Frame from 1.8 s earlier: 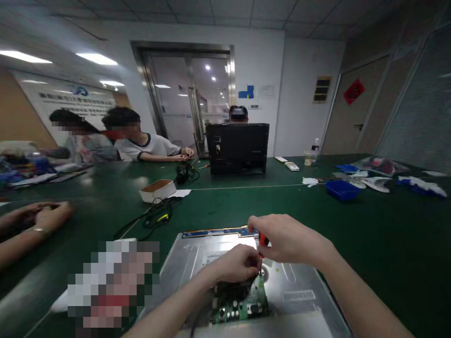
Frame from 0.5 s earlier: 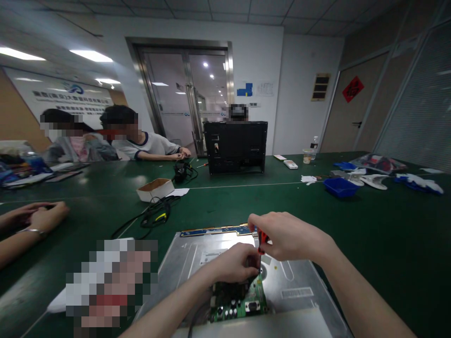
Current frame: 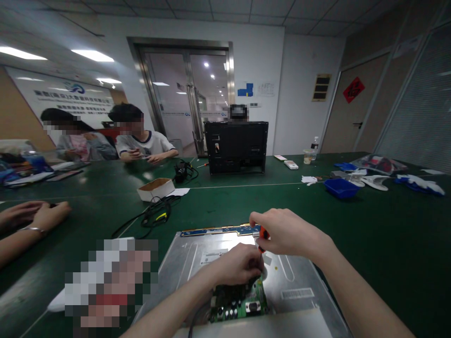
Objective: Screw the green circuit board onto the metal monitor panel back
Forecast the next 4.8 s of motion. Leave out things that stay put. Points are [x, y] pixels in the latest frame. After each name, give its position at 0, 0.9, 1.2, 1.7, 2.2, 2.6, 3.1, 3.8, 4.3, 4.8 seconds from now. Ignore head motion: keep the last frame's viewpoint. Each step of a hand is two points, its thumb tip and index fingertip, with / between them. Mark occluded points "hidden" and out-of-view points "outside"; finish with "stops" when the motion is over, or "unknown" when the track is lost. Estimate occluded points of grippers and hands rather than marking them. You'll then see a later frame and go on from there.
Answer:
right hand: [261, 240]/[253, 230] [255, 240]/[258, 234] [259, 250]/[252, 237] [258, 247]/[256, 236] [261, 245]/[258, 237] [256, 251]/[257, 236] [263, 254]/[253, 237] [260, 243]/[257, 233] [262, 242]/[255, 231] [256, 241]/[256, 230]

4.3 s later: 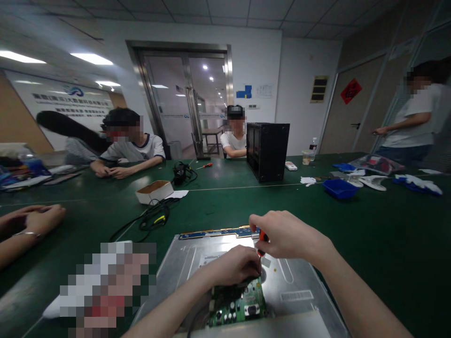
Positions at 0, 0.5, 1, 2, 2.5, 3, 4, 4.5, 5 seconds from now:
orange and black screwdriver: [262, 243] [262, 248] [263, 242] [263, 241] [264, 242] [263, 242] [273, 233] [272, 232] [280, 224]
left hand: [252, 275]/[260, 281] [254, 276]/[259, 280] [254, 275]/[261, 279] [254, 277]/[260, 280] [254, 276]/[260, 279] [253, 276]/[261, 281] [216, 253]/[214, 250] [215, 260]/[221, 262] [243, 294]/[259, 290]
right hand: [261, 244]/[254, 233] [254, 243]/[255, 232] [263, 246]/[254, 234] [259, 243]/[253, 232] [258, 246]/[253, 233] [261, 246]/[252, 233] [270, 232]/[265, 220] [270, 230]/[265, 219] [278, 219]/[281, 218]

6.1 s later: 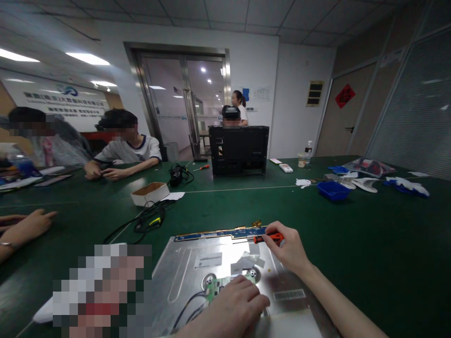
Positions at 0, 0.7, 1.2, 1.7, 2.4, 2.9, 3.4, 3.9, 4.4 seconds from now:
orange and black screwdriver: [262, 238] [267, 236] [290, 237] [278, 260] [274, 278] [270, 272] [264, 272] [264, 277] [265, 273]
left hand: [253, 320]/[263, 317] [255, 321]/[257, 313] [256, 328]/[257, 319] [256, 327]/[257, 319] [257, 320]/[258, 319] [259, 318]/[260, 318] [255, 328]/[263, 317] [255, 327]/[266, 312] [256, 324]/[268, 309]
right hand: [264, 234]/[266, 237] [269, 229]/[271, 230] [293, 209]/[294, 221] [272, 231]/[278, 243] [265, 257]/[274, 265] [260, 266]/[266, 255] [259, 277]/[251, 252] [268, 281]/[256, 256] [265, 277]/[257, 262]

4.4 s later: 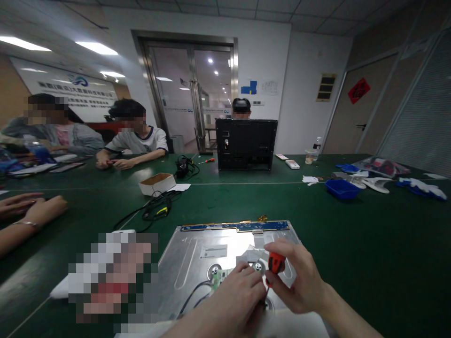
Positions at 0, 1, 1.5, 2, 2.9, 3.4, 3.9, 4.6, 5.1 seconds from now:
left hand: [260, 316]/[273, 303] [260, 314]/[269, 305] stops
right hand: [273, 272]/[266, 257] [276, 277]/[262, 251] [267, 278]/[262, 256] [267, 271]/[263, 257] [279, 273]/[263, 249] [277, 275]/[262, 251] [269, 278]/[262, 254] [274, 274]/[263, 255] [266, 279]/[265, 258]

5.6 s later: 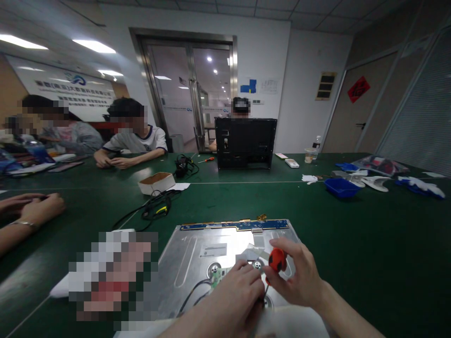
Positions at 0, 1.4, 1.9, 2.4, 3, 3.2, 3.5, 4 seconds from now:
right hand: [271, 267]/[268, 250] [272, 277]/[261, 249] [263, 277]/[262, 254] [268, 270]/[264, 255] [267, 270]/[262, 254] [272, 270]/[261, 251] [267, 274]/[264, 257] [270, 270]/[263, 252]

